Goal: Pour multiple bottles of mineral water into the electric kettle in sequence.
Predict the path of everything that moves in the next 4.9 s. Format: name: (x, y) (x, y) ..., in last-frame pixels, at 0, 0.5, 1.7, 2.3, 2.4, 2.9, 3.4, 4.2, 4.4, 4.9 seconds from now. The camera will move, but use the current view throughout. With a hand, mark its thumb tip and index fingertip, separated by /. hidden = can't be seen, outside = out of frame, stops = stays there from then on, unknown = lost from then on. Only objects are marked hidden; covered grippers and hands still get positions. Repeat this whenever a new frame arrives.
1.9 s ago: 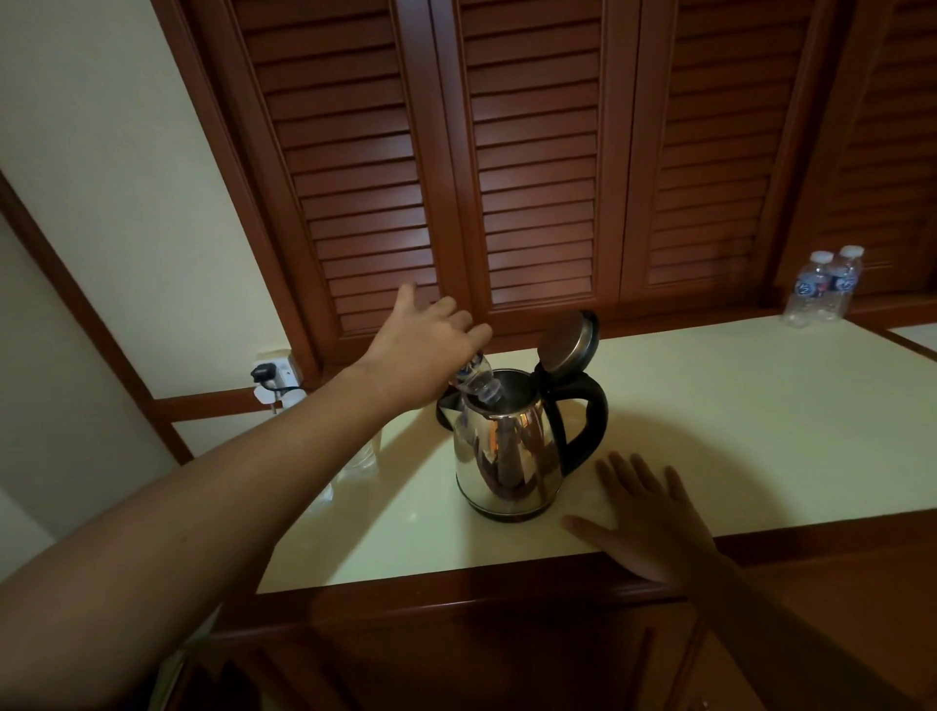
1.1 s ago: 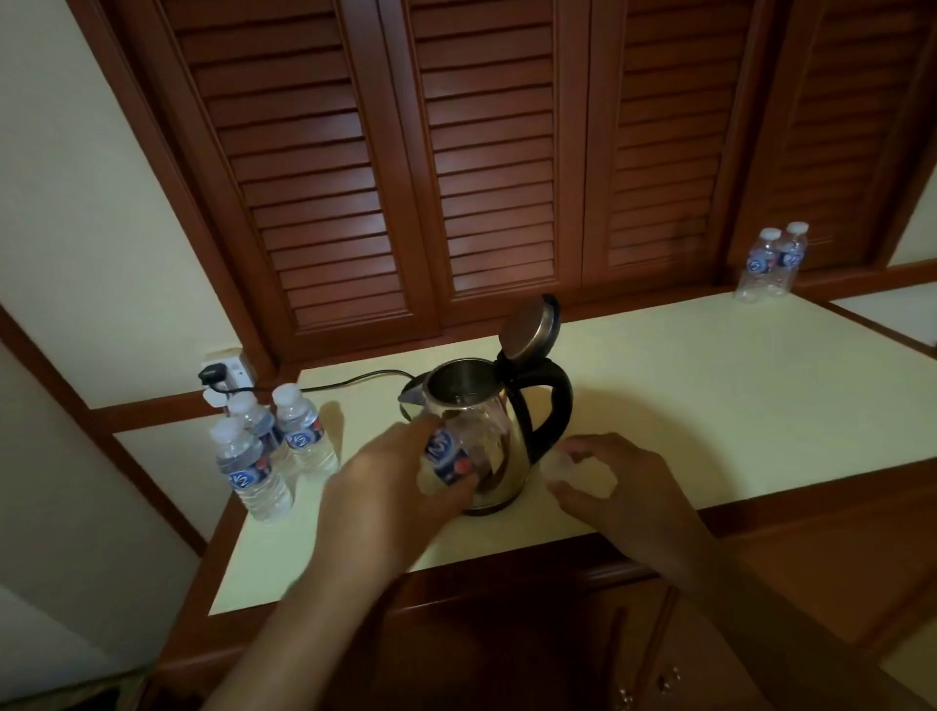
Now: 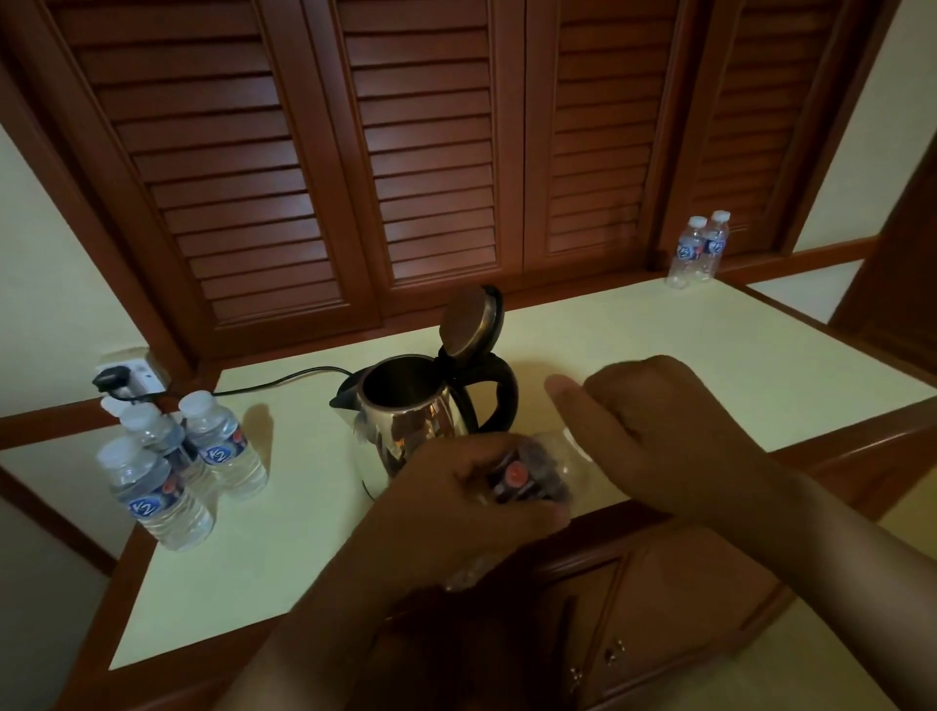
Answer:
small clear water bottle with blue label: (515, 491) (577, 482) (727, 264) (734, 257) stops
small clear water bottle with blue label: (155, 497) (155, 497) (155, 497) (155, 497) (155, 497) (155, 497) (155, 497) (151, 500) (158, 510) (205, 513)
white plastic bottle cap: (577, 443) hidden (737, 234) (744, 225) stops
white plastic bottle cap: (119, 453) (119, 453) (119, 453) (119, 453) (119, 453) (119, 453) (119, 453) (114, 451) (119, 464) (188, 438)
left hand: (554, 509)/(558, 476) (614, 484)/(632, 456) (753, 274)/(733, 264) (751, 273)/(717, 273) (746, 274)/(720, 278) (629, 329)/(624, 302) (481, 437)/(470, 391) (79, 530)/(64, 501) (150, 518)/(98, 494) (252, 504)/(175, 451)
right hand: (557, 378)/(611, 445) (610, 369)/(638, 405) (776, 302)/(757, 323) (795, 292)/(752, 313) (779, 297)/(752, 320) (665, 320)/(638, 297) (551, 395)/(513, 365) (79, 463)/(123, 433) (79, 476)/(127, 449) (37, 452)/(168, 439)

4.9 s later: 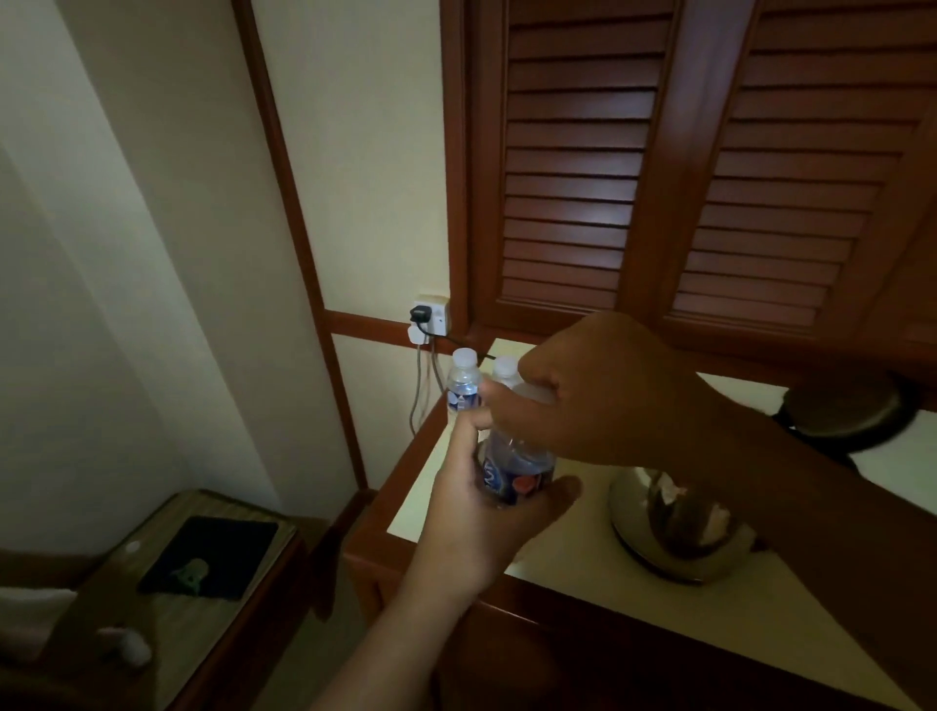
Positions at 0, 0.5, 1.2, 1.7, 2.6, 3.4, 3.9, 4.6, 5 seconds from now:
small clear water bottle with blue label: (515, 466) (607, 507) (637, 550) (631, 497) (626, 388) (637, 368) (673, 343) (643, 394) (669, 517)
white plastic bottle cap: (527, 400) (674, 417) hidden hidden (777, 605) (777, 605) (777, 605) (818, 587) (819, 530)
left hand: (567, 483)/(530, 409) (669, 524)/(660, 490) (702, 584)/(680, 543) (686, 526)/(684, 476) (665, 418)/(662, 343) (627, 399)/(678, 358) (658, 370)/(722, 353) (660, 425)/(664, 363) (723, 575)/(714, 486)
right hand: (481, 376)/(555, 404) (677, 435)/(660, 406) (790, 625)/(781, 615) (763, 611)/(806, 543) (759, 613)/(805, 546) (761, 612)/(806, 546) (773, 608)/(799, 550) (805, 607)/(806, 569) (815, 569)/(793, 501)

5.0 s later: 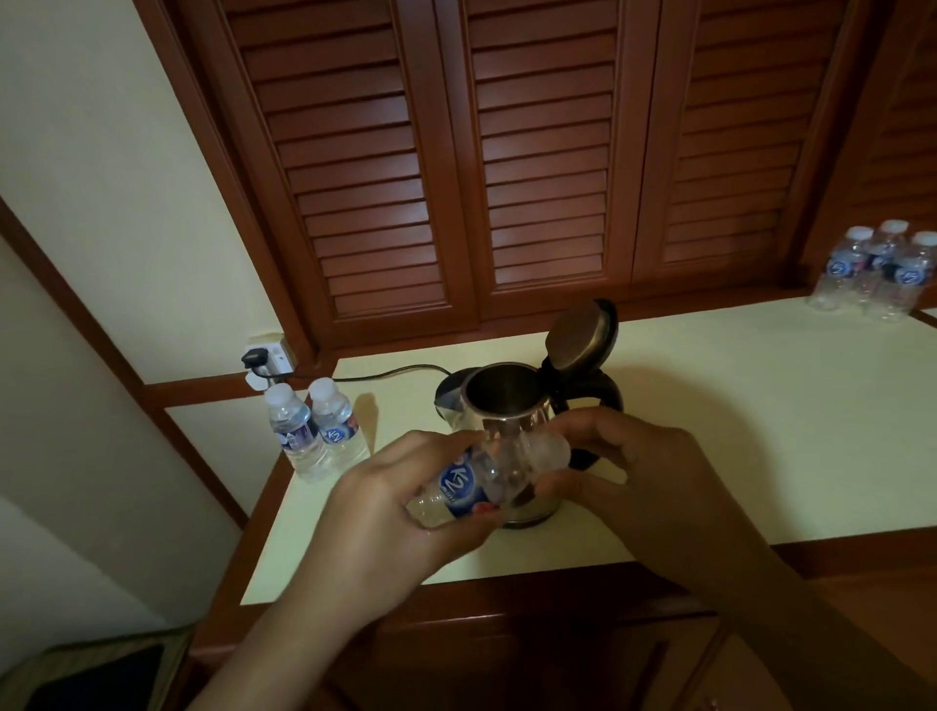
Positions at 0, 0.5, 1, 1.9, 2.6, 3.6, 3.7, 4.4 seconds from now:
small clear water bottle with blue label: (468, 481) (589, 485) (890, 369) outside outside hidden hidden hidden
white plastic bottle cap: (548, 450) (632, 465) (804, 355) outside (900, 239) hidden hidden hidden
left hand: (496, 518)/(481, 442) (584, 528)/(595, 483) (843, 427)/(808, 402) outside/(920, 313) (891, 304)/(863, 297) (691, 425)/(688, 385) (662, 439)/(656, 394) (305, 472)/(300, 435)
right hand: (543, 485)/(533, 433) (632, 494)/(613, 436) (842, 317)/(885, 395) outside outside/(930, 358) (753, 408)/(715, 373) (717, 431)/(679, 394) (332, 434)/(318, 404)

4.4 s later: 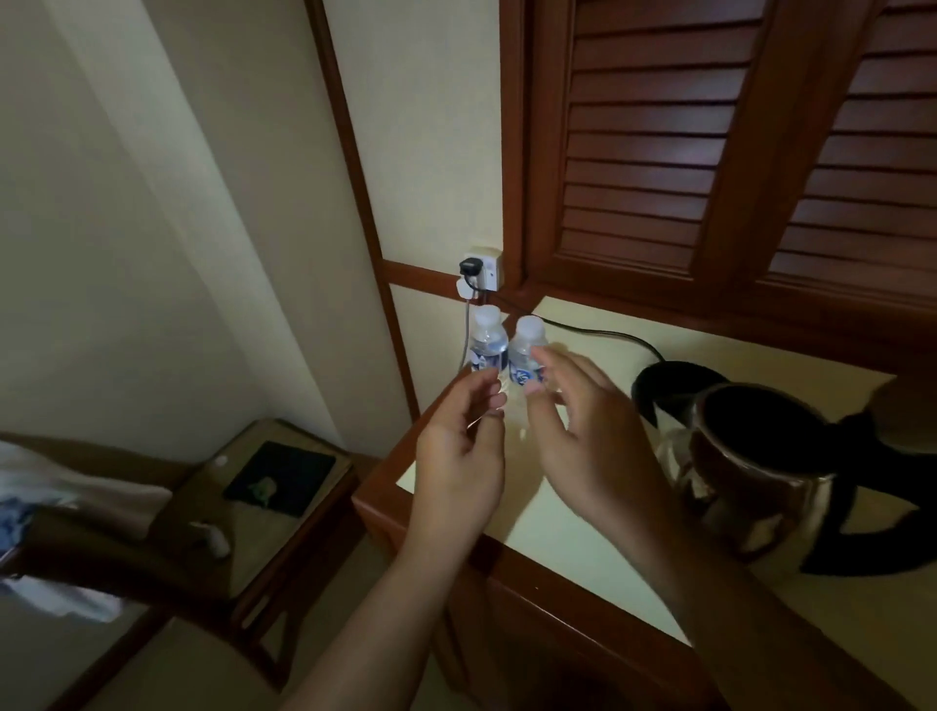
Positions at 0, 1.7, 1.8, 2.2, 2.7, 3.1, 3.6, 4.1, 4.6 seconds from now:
small clear water bottle with blue label: (529, 364) hidden hidden (662, 495) (690, 573) (661, 552) (652, 401) (652, 374) (669, 360)
white plastic bottle cap: (530, 327) (624, 370) (618, 355) (823, 493) (843, 647) hidden hidden hidden hidden
right hand: (533, 386)/(529, 347) (571, 359)/(603, 362) (593, 355)/(601, 343) (802, 533)/(817, 465) (813, 651)/(841, 644) (799, 653)/(895, 579) (798, 660)/(886, 586) (792, 664)/(879, 585) (793, 664)/(879, 585)

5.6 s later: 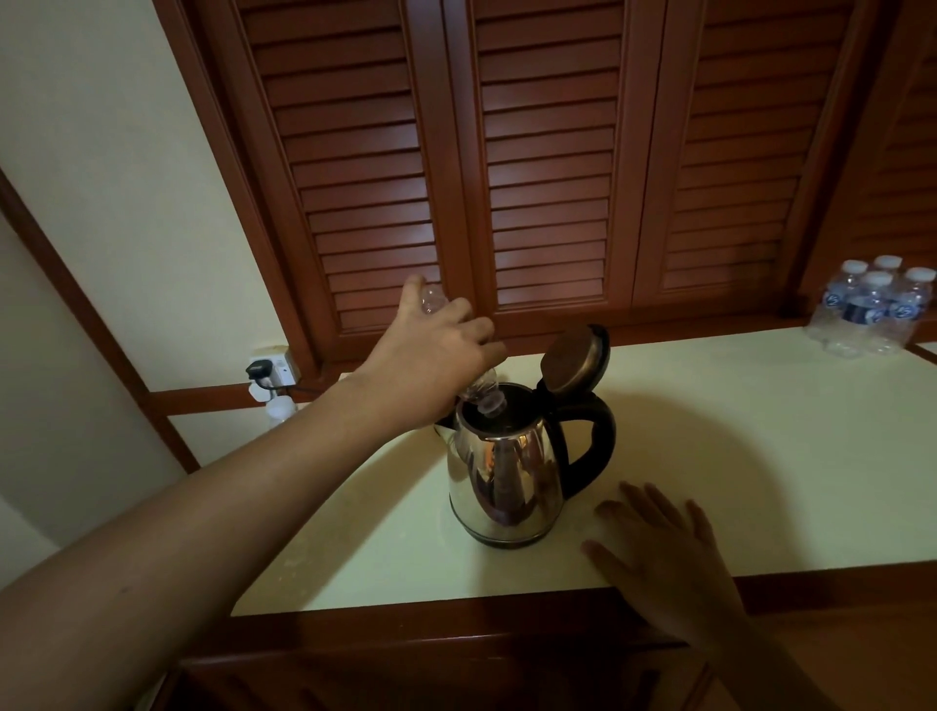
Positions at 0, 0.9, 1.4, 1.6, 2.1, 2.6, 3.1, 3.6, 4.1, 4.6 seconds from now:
small clear water bottle with blue label: (460, 349) (438, 402) (460, 467) (476, 463) (670, 439) outside outside outside outside outside
white plastic bottle cap: hidden (603, 505) (529, 427) (535, 427) (710, 359) (861, 317) outside outside outside outside
left hand: (447, 371)/(500, 344) (466, 420)/(450, 386) (504, 510)/(489, 433) (516, 509)/(522, 446) (671, 420)/(716, 457) outside/(880, 327) outside outside outside/(902, 350) (777, 415)/(787, 390)
right hand: (594, 541)/(599, 500) (598, 531)/(604, 499) (544, 447)/(529, 409) (549, 458)/(524, 414) (661, 371)/(688, 397) (886, 298)/outside outside outside outside (830, 404)/(804, 382)

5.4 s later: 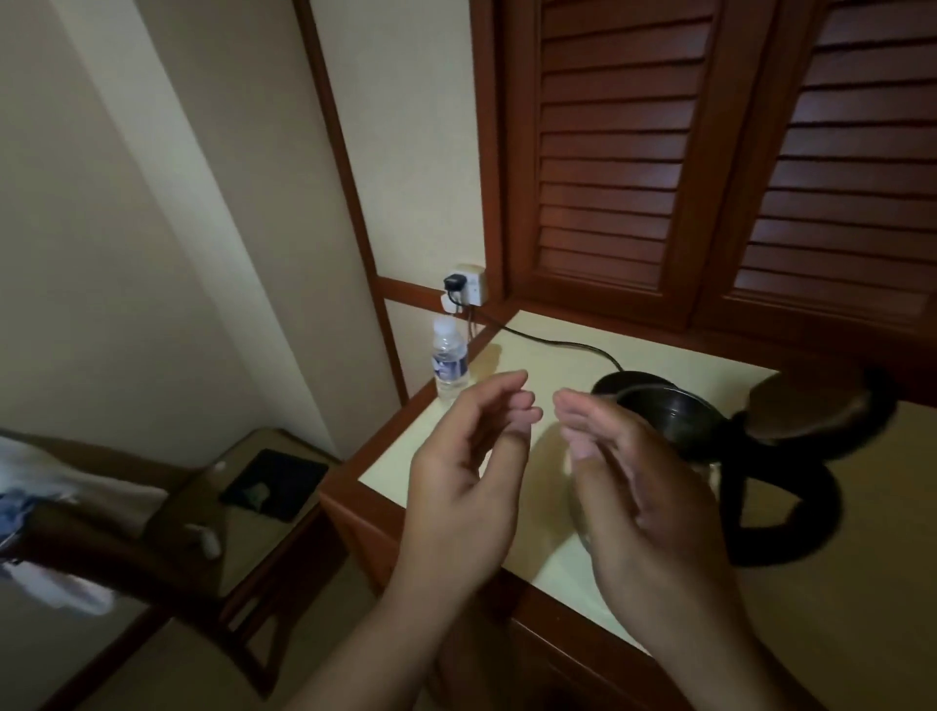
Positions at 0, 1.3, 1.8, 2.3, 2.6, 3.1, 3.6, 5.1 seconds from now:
small clear water bottle with blue label: (449, 362) (455, 348) (524, 430) (645, 538) (623, 582) (612, 557) (585, 395) (579, 346)
white plastic bottle cap: (444, 327) hidden (554, 326) (828, 576) (800, 632) (768, 623) stops
left hand: (520, 423)/(526, 378) (472, 346)/(474, 319) (505, 414)/(575, 418) (673, 572)/(675, 498) (657, 607)/(651, 538) (661, 590)/(636, 511) (628, 437)/(598, 363) (571, 377)/(617, 322)
right hand: (580, 446)/(561, 395) (416, 241)/(497, 283) (543, 323)/(538, 313) (818, 605)/(846, 597) (786, 646)/(804, 627) (733, 636)/(808, 567) stops

